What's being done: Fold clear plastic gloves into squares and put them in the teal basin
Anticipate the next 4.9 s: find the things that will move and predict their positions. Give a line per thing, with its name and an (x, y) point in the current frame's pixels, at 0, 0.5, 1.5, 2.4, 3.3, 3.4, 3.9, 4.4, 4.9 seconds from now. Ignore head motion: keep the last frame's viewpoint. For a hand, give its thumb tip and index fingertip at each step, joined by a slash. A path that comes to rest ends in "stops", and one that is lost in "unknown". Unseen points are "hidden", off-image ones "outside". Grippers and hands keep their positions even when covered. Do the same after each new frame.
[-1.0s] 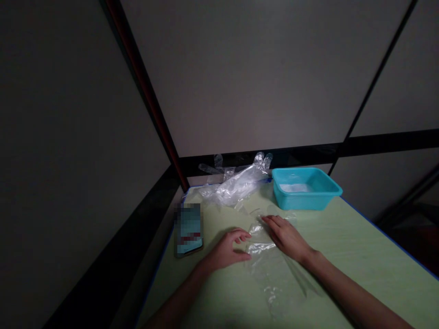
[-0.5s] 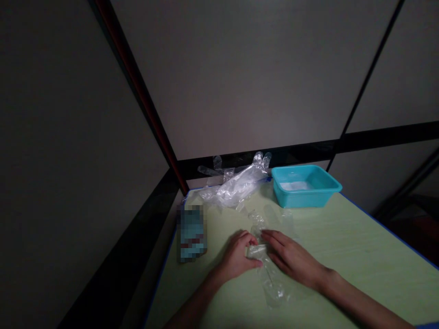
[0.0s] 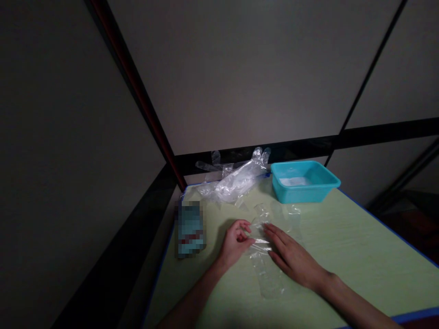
clear plastic glove: (273, 249) (278, 247) (277, 250) (283, 255) (284, 275) (278, 270) (267, 265) (249, 218) (279, 244)
left hand: (256, 241)/(250, 227) (247, 249)/(246, 226) (236, 229)/(241, 225) (252, 235)/(251, 230) (231, 221)/(254, 238) (226, 218)/(254, 238) (242, 223)/(247, 224) (233, 196)/(232, 198) (253, 263)/(259, 271)
right hand: (272, 253)/(263, 232) (275, 251)/(265, 235) (268, 274)/(252, 255) outside/(265, 293) (277, 244)/(279, 243) (280, 229)/(280, 227) (284, 222)/(284, 224) (274, 194)/(278, 195) (315, 253)/(304, 253)

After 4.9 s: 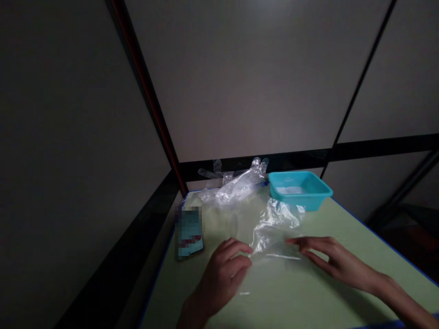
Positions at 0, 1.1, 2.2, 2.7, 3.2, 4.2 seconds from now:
clear plastic glove: (273, 247) (266, 252) (271, 256) stops
left hand: (248, 264)/(253, 272) (261, 311)/(273, 320) (240, 250)/(253, 244) (242, 267)/(255, 264) (240, 289)/(249, 272) (242, 271)/(247, 262)
right hand: (306, 256)/(296, 257) (275, 273)/(272, 274) (294, 261)/(282, 243) (295, 257)/(285, 243) (285, 261)/(273, 252) (298, 242)/(293, 238)

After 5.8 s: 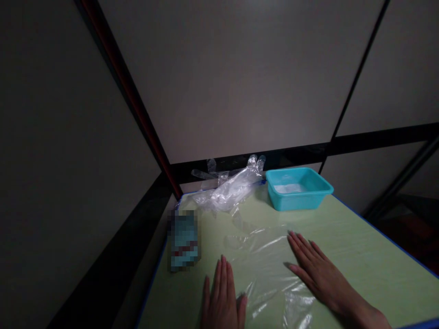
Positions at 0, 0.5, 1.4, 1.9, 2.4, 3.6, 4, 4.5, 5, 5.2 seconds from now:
left hand: (237, 296)/(231, 266) (248, 248)/(247, 226) unknown

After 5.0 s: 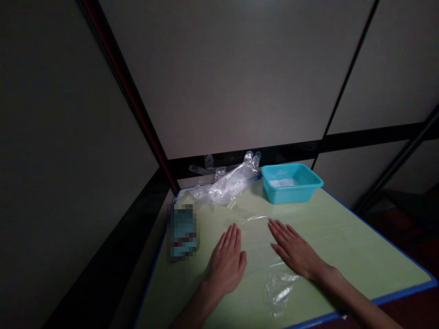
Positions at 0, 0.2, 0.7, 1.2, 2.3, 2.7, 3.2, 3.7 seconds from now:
left hand: (243, 254)/(242, 232) (243, 252)/(241, 230) (274, 282)/(265, 252) (274, 285)/(264, 253) (234, 301)/(245, 277) outside/(270, 294) (253, 261)/(260, 248) (247, 248)/(253, 234)
right hand: (273, 246)/(268, 225) (284, 244)/(279, 223) (267, 252)/(262, 230) (301, 246)/(300, 224) (286, 291)/(276, 279) (283, 294)/(280, 302) (288, 266)/(276, 260) (286, 292)/(273, 263)

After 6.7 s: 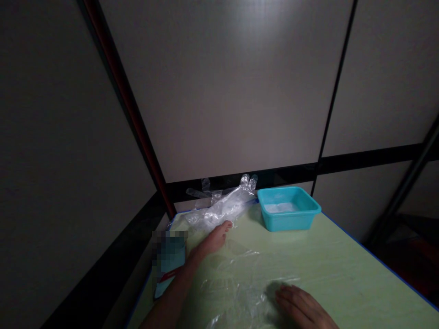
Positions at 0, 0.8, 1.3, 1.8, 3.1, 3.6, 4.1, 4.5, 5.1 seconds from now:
clear plastic glove: (246, 285) (251, 291) (252, 300) (251, 300) (251, 301) (251, 301) (252, 299) (252, 301) (257, 298)
left hand: (222, 235)/(232, 230) (230, 262)/(236, 264) (231, 283)/(239, 280) (234, 289)/(244, 278) (235, 290)/(243, 292) (234, 292)/(245, 294) unknown
right hand: outside/(272, 301) outside/(276, 309) (259, 257)/(253, 256) (253, 252)/(252, 248) (239, 248)/(241, 247) (237, 245)/(239, 244) (242, 237)/(246, 241) (271, 265)/(264, 265) outside/(271, 323)

